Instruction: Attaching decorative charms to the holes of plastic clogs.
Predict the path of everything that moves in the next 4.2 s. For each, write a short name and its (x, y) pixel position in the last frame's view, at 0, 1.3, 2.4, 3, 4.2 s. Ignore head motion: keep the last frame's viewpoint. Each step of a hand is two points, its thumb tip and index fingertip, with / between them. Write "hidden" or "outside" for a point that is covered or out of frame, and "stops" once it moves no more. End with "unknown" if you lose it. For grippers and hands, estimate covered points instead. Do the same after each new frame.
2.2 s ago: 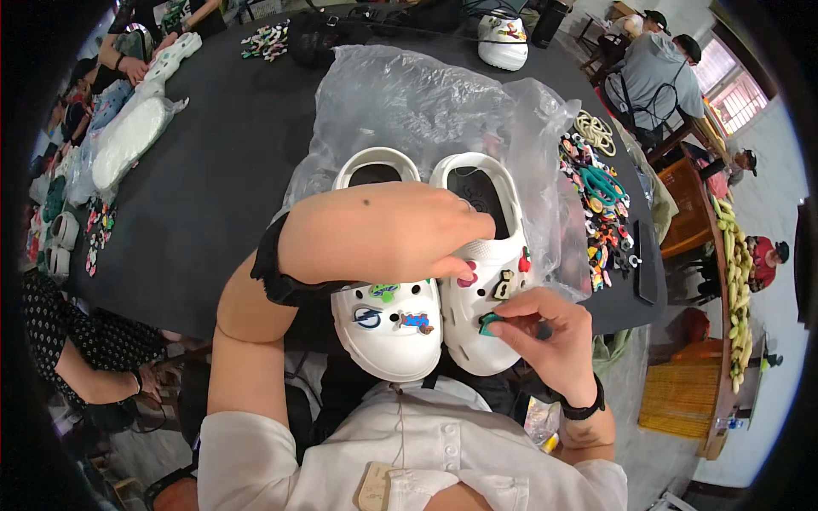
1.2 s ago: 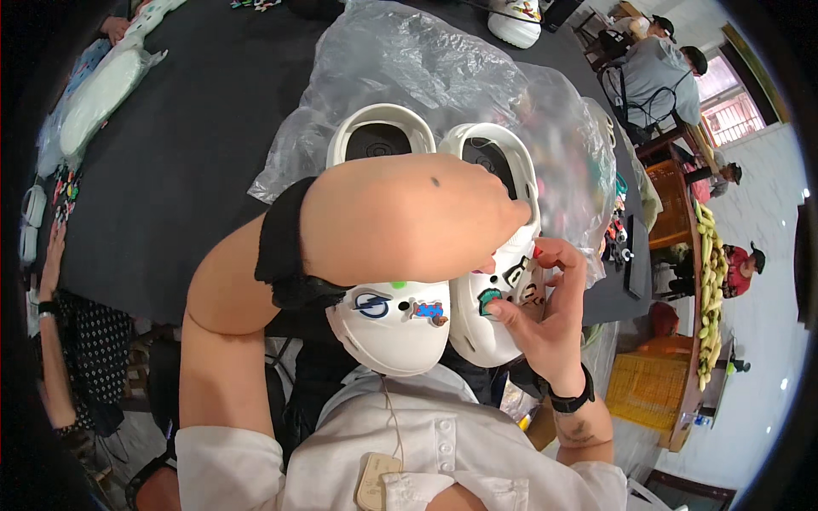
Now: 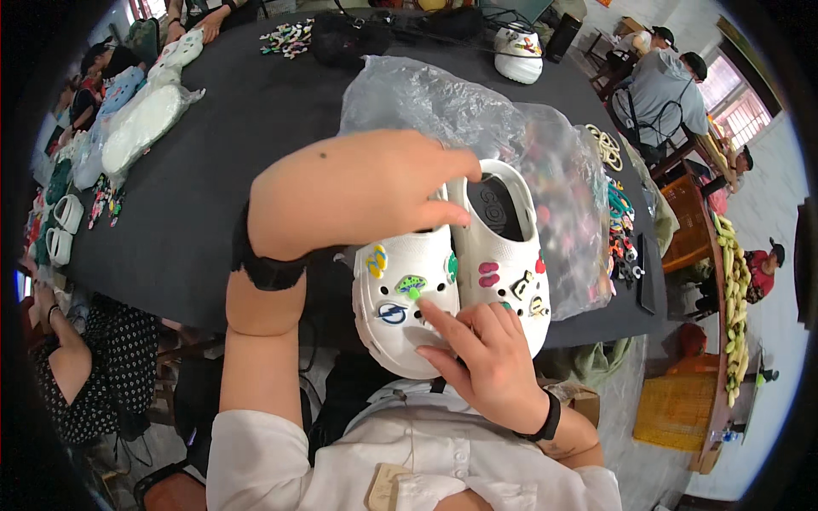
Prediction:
white clog with shirt charm: (504, 262) (500, 260) (507, 282) stops
blue dachshund charm: hidden (440, 316) (421, 307) stops
left hand: (452, 215)/(463, 177) (457, 226)/(468, 187) (377, 156)/(384, 136) (244, 360)/(253, 354) (496, 257)/(511, 225)
right hand: (437, 353)/(430, 310) (465, 334)/(457, 311) (566, 351)/(577, 340) (516, 295)/(525, 269) (555, 309)/(569, 235)

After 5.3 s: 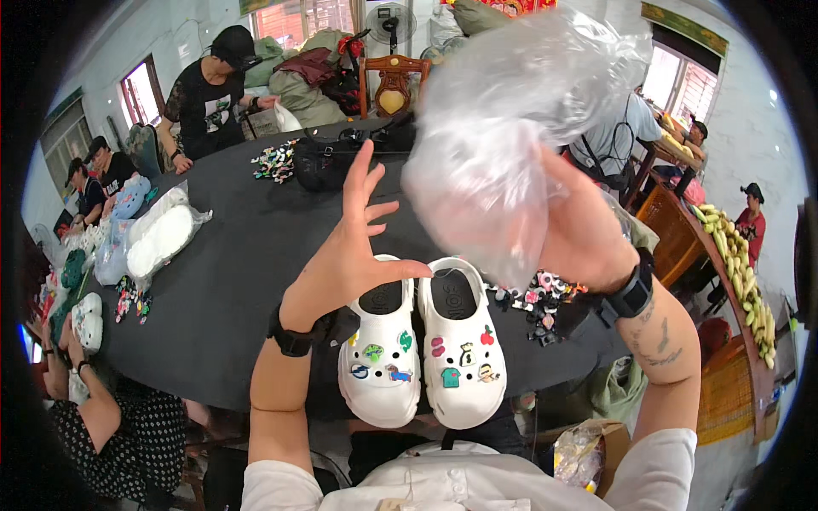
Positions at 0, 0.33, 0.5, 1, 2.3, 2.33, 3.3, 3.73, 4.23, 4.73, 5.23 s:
clear plastic bag: (511, 141) (468, 135) (404, 151) (474, 148) (390, 273) (390, 273) (387, 279) (371, 277) (386, 302) (388, 297) (391, 295)
left hand: (416, 267)/(391, 172) (327, 233)/(322, 180) (315, 237)/(318, 186) (365, 235)/(332, 148) (373, 288)/(384, 268) (374, 296)/(385, 275) (362, 290)/(363, 278) (333, 280)/(336, 246) (369, 339)/(372, 298) (377, 340)/(360, 311) (384, 339)/(371, 325)
right hand: (548, 138)/(477, 150) (452, 168)/(429, 168) (432, 195)/(462, 121) (481, 140)/(459, 131) (399, 294)/(384, 255) (401, 298)/(387, 263) (403, 301)/(395, 272) (400, 373)/(377, 305) (398, 348)/(398, 319) (561, 228)/(563, 227) (576, 256)/(568, 232)

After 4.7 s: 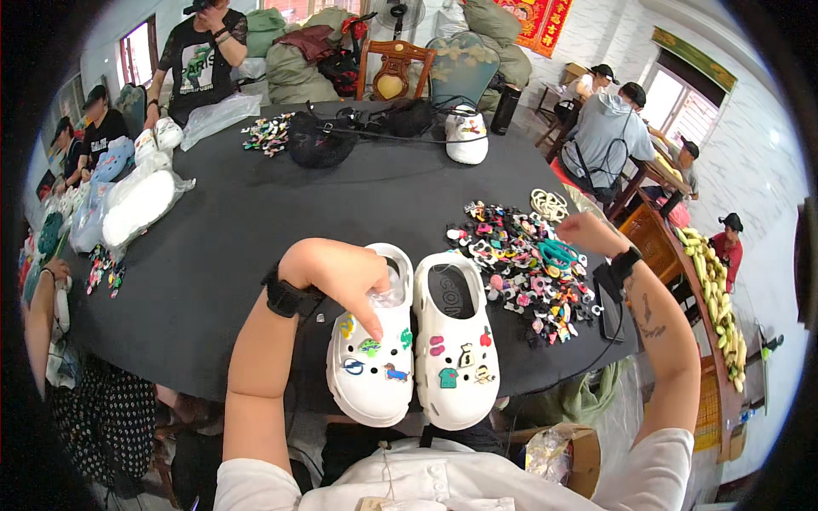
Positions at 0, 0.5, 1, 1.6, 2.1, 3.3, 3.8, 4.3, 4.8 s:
white clog with dog charm: (373, 337) (375, 338) (371, 343) (370, 343) (371, 344) (370, 341) (374, 336) (380, 337) (396, 351)
teal-handled scissors: (556, 253) (562, 249) (538, 260) (494, 278) (496, 282) hidden (554, 269) stops
left hand: (377, 336)/(357, 302) (385, 334)/(368, 318) (422, 284)/(433, 264) (416, 270)/(424, 258) (414, 270)/(416, 261) (387, 346)/(372, 305) (388, 340)/(373, 323) (384, 345)/(372, 317) (418, 357)/(431, 305)
right hand: (559, 236)/(560, 235) (570, 264)/(564, 240) (552, 282)/(539, 252) (507, 301)/(498, 270) (512, 303)/(505, 280) (503, 244)/(507, 252) (474, 265)/(480, 275) (471, 267)/(473, 287) (476, 276)/(469, 288)

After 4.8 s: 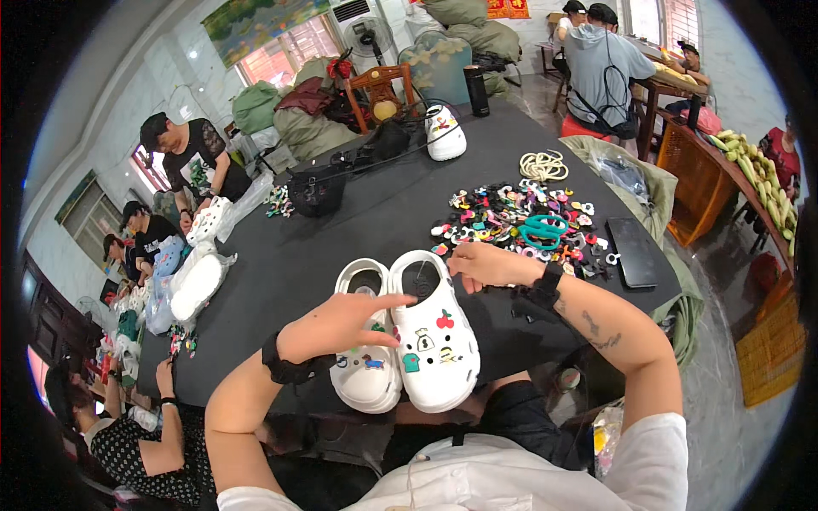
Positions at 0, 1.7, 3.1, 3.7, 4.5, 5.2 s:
white clog with dog charm: (364, 345) (360, 343) (190, 357) stops
white clog with shirt charm: (432, 332) (427, 334) (210, 331) (213, 352) stops
left hand: (394, 349)/(404, 302) (385, 350)/(382, 316) (228, 356)/(231, 334) (311, 422)/(312, 391) (309, 420)/(312, 391) (303, 417)/(310, 389)
right hand: (454, 264)/(457, 277) (626, 424)/(633, 423) (599, 411)/(596, 418) (555, 410)/(549, 415) (552, 439)/(553, 442) (564, 431)/(564, 434)

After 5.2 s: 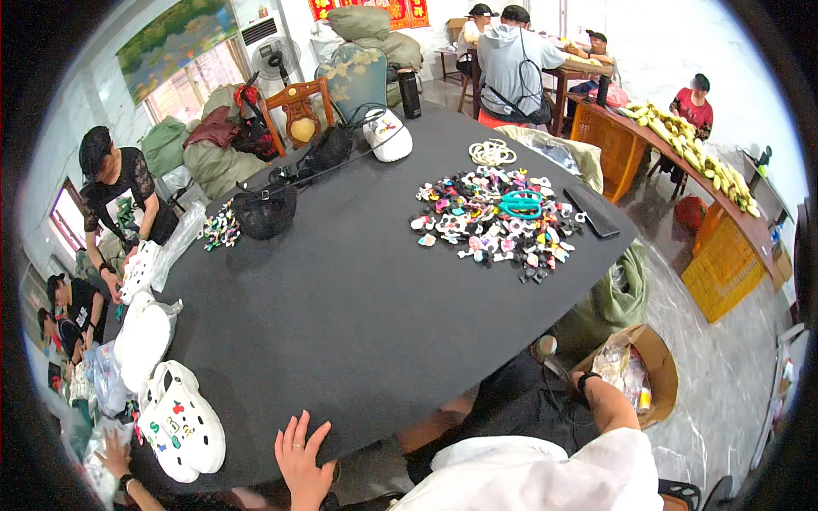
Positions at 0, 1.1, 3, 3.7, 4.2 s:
left hand: (328, 465)/(326, 430) (324, 456)/(318, 424) (347, 438)/(310, 420) (218, 367)/(210, 352) (260, 302)/(268, 290)
right hand: (562, 391)/(562, 394) (568, 411)/(566, 410) (576, 386)/(575, 384) (608, 295)/(606, 297) (607, 306)/(605, 303)

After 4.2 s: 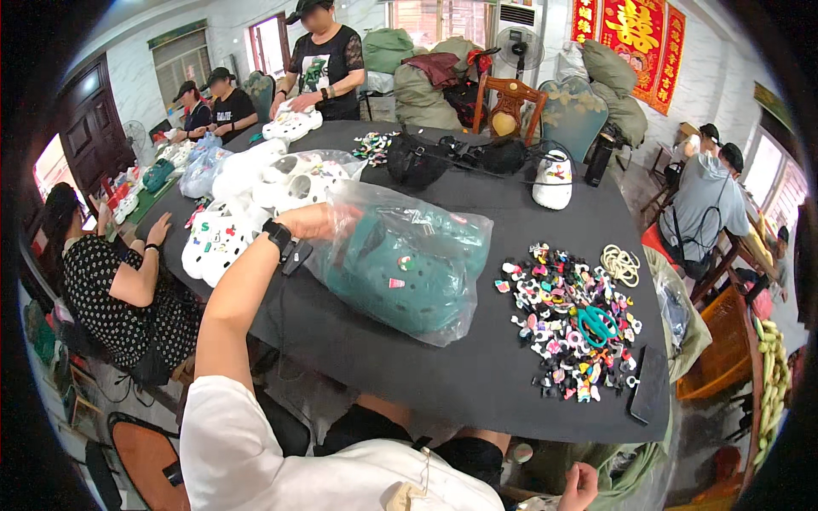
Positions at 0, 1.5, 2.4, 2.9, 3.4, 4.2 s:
teal clog with round green charm: (390, 284) (331, 362) (274, 279) (403, 342) (412, 341) (420, 354)
teal clog with bottle charm: (428, 243) (369, 294) (335, 191) (485, 353) stops
clear plastic bag: (403, 259) (372, 317) (404, 355) (366, 394) stops
left hand: (349, 219)/(363, 216) (292, 311)/(311, 303) (237, 203)/(245, 191) (443, 307)/(462, 312) (426, 319)/(422, 314) (448, 319)/(428, 331)
right hand: (576, 470)/(579, 466) (505, 355)/(500, 358) (441, 401)/(450, 363) (554, 418)/(560, 404) (573, 366)/(577, 341) (553, 375)/(553, 360)

